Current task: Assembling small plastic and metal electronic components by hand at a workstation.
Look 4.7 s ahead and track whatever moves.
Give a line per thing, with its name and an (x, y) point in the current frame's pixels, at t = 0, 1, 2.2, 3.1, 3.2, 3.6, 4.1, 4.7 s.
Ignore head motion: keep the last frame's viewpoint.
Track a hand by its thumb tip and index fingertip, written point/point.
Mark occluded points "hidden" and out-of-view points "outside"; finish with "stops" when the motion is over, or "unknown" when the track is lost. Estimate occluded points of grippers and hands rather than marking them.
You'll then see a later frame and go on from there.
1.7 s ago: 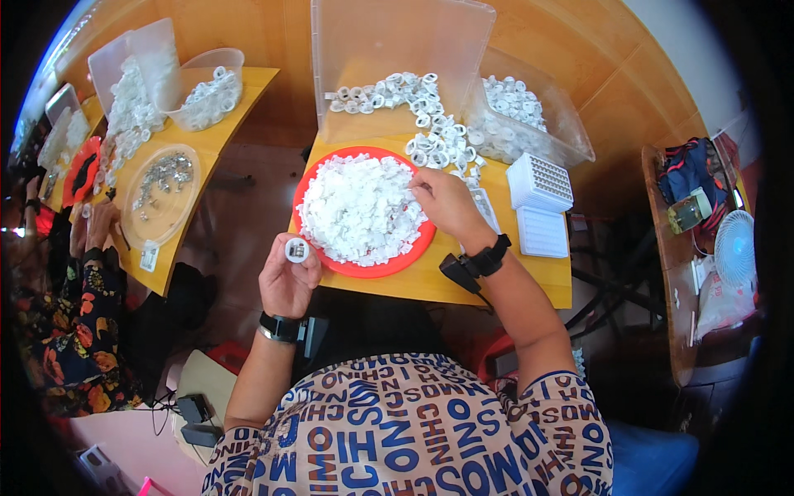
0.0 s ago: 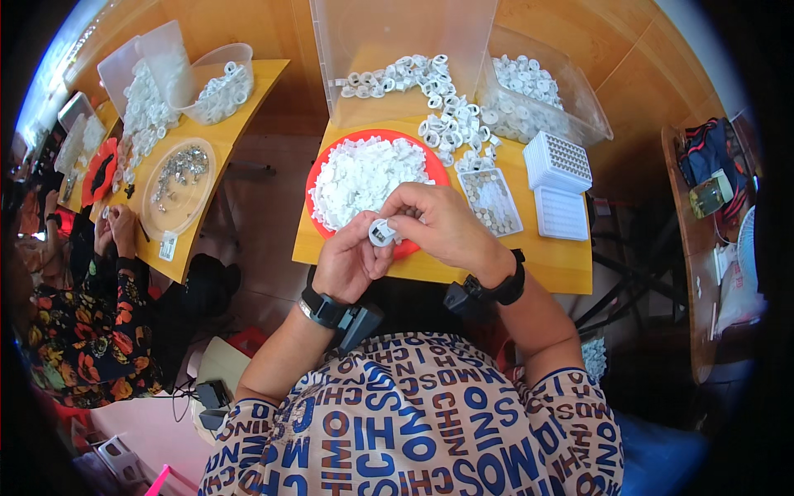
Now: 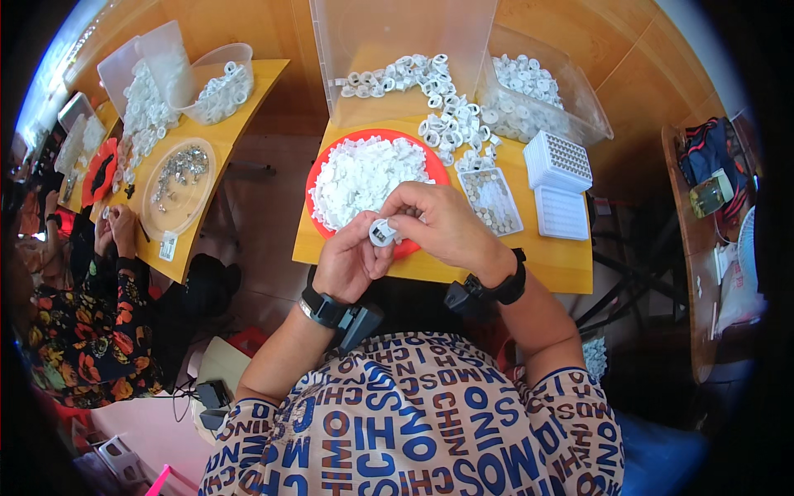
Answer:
left hand: (362, 215)/(383, 223) (360, 216)/(380, 215) (354, 212)/(373, 218) (365, 220)/(383, 214) (365, 221)/(383, 215) (366, 229)/(379, 219) stops
right hand: (396, 220)/(392, 217) (388, 222)/(385, 217) (373, 233)/(378, 215) (383, 227)/(381, 213) (383, 229)/(380, 215) (379, 231)/(381, 215) (386, 225)/(386, 210) (393, 224)/(387, 214)

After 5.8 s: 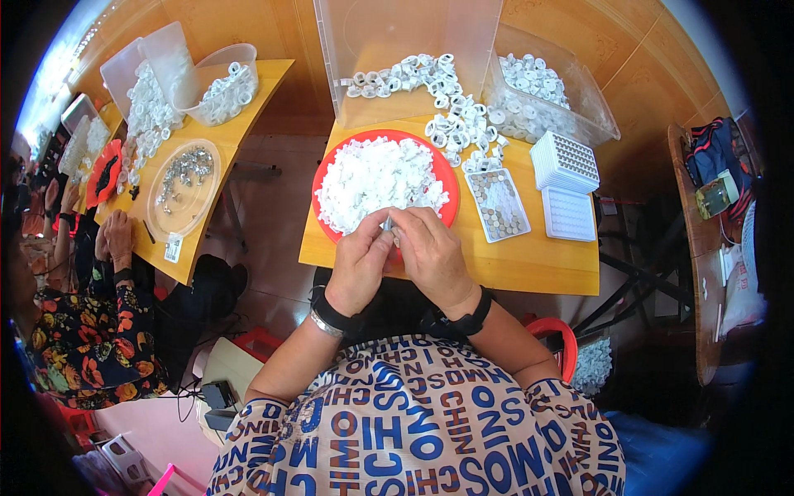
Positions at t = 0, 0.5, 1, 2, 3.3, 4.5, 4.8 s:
white plastic LED ring housing: (387, 224) (389, 224) (383, 223) (388, 240) (387, 238) (384, 246) (386, 254)
left hand: (386, 233)/(393, 211) (383, 229)/(396, 212) (383, 235)/(391, 216) (395, 249)/(392, 229) (394, 247)/(393, 228) (390, 251)/(391, 239) (395, 260)/(393, 251)
right hand: (401, 237)/(399, 211) (400, 232)/(396, 210) (400, 227)/(393, 213) (403, 240)/(399, 227) (402, 242)/(397, 223) (400, 249)/(398, 232) (399, 259)/(401, 243)

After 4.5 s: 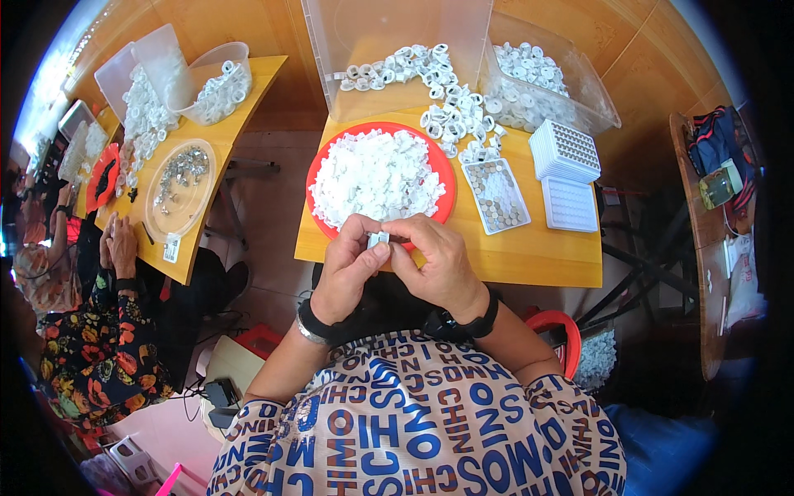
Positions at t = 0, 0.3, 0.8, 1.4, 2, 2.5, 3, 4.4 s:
left hand: (384, 246)/(386, 234) (390, 255)/(388, 245) (392, 256)/(387, 246) (385, 242)/(387, 226) (376, 250)/(378, 235) (376, 246)/(386, 226) (380, 245)/(388, 233) outside
right hand: (395, 243)/(392, 227) (394, 254)/(395, 237) (397, 254)/(398, 238) (389, 249)/(389, 224) (383, 254)/(381, 229) (386, 253)/(390, 223) (389, 255)/(386, 232) (468, 119)/(465, 113)

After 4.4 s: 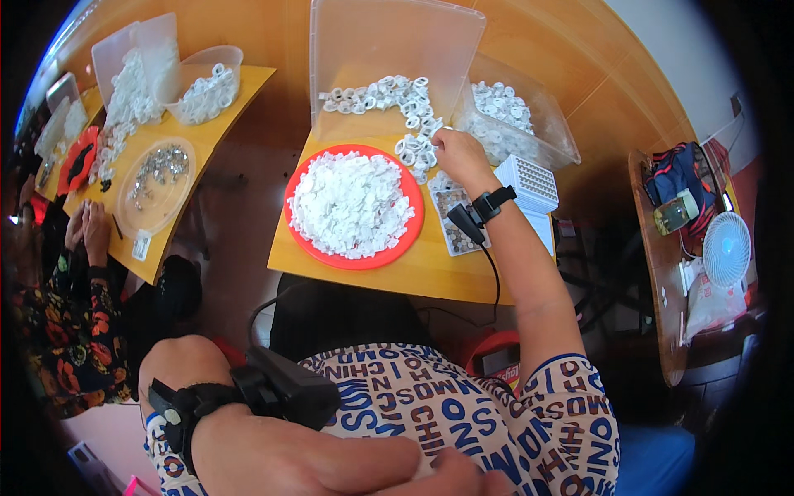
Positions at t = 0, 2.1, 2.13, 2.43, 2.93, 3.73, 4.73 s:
white plastic LED ring housing: hidden (306, 211) (302, 210) (299, 206) (333, 216) (361, 221) (366, 229)
left hand: outside (294, 212)/(310, 206) (289, 210)/(306, 204) (277, 203)/(299, 201) (314, 209)/(337, 207) (340, 206)/(365, 212) (353, 219)/(363, 223)
right hand: (441, 149)/(438, 143) (471, 213)/(474, 205) (474, 217)/(476, 212) (474, 226)/(474, 227) (463, 214)/(461, 210) (380, 225)/(373, 214) (387, 231)/(390, 225)

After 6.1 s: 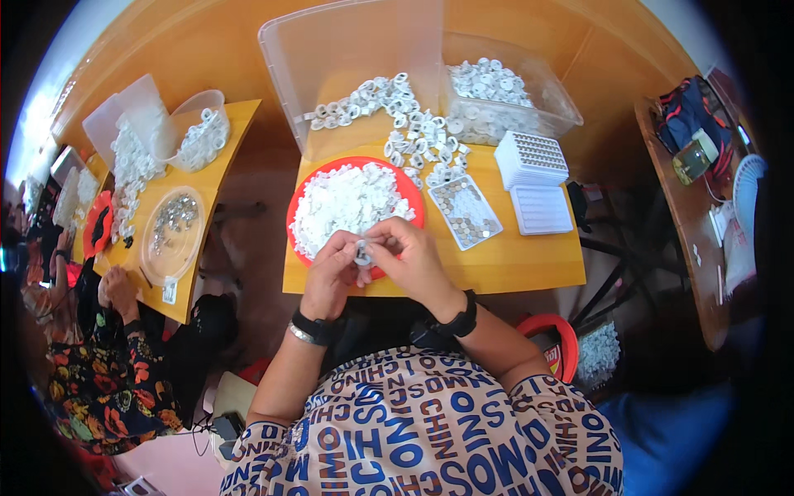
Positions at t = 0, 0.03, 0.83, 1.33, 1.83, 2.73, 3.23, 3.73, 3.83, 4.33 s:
white plastic LED ring housing: (363, 253) (360, 252) (307, 230) (311, 232) (291, 223) (293, 223) (344, 244) (349, 248) (350, 251) (356, 255)
small metal button cell: hidden hidden hidden hidden hidden (416, 220) (348, 237) hidden hidden hidden
left hand: (350, 243)/(364, 246) (348, 244)/(361, 246) (289, 224)/(305, 225) (290, 225)/(308, 221) (276, 222)/(292, 216) (267, 223)/(290, 212) (325, 234)/(343, 236) (336, 236)/(345, 243) (338, 236)/(347, 243) (340, 242)/(351, 250)
right hand: (371, 248)/(373, 238) (369, 248)/(372, 238) (491, 215)/(491, 210) (494, 216)/(492, 211) (487, 212)/(484, 206) (423, 223)/(422, 213) (367, 241)/(361, 235) (368, 249)/(365, 245) (366, 253)/(362, 252) (360, 256)/(364, 248)

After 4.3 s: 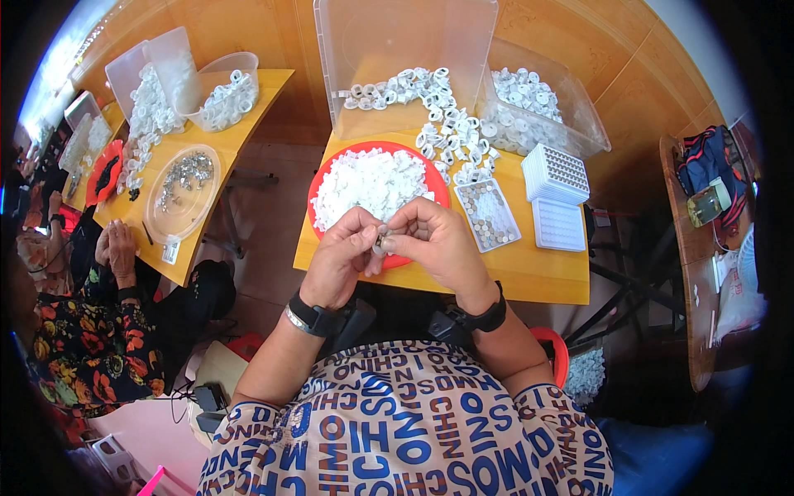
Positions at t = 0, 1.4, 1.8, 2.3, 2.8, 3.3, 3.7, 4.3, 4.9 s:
white plastic LED ring housing: (382, 241) (375, 236) (367, 232) (364, 237) (374, 231) (376, 233) (377, 234) (371, 239) (364, 235)
left hand: (368, 224)/(377, 234) (364, 225)/(373, 231) (356, 219)/(369, 224) (355, 221)/(367, 230) (363, 217)/(372, 226) (367, 222)/(370, 229) (368, 225)/(373, 228) (374, 243)/(376, 238) (351, 234)/(356, 226)
right hand: (385, 242)/(391, 234) (374, 234)/(378, 222) (368, 230)/(369, 219) (368, 227)/(369, 224) (377, 224)/(373, 228) (389, 230)/(380, 216) stops

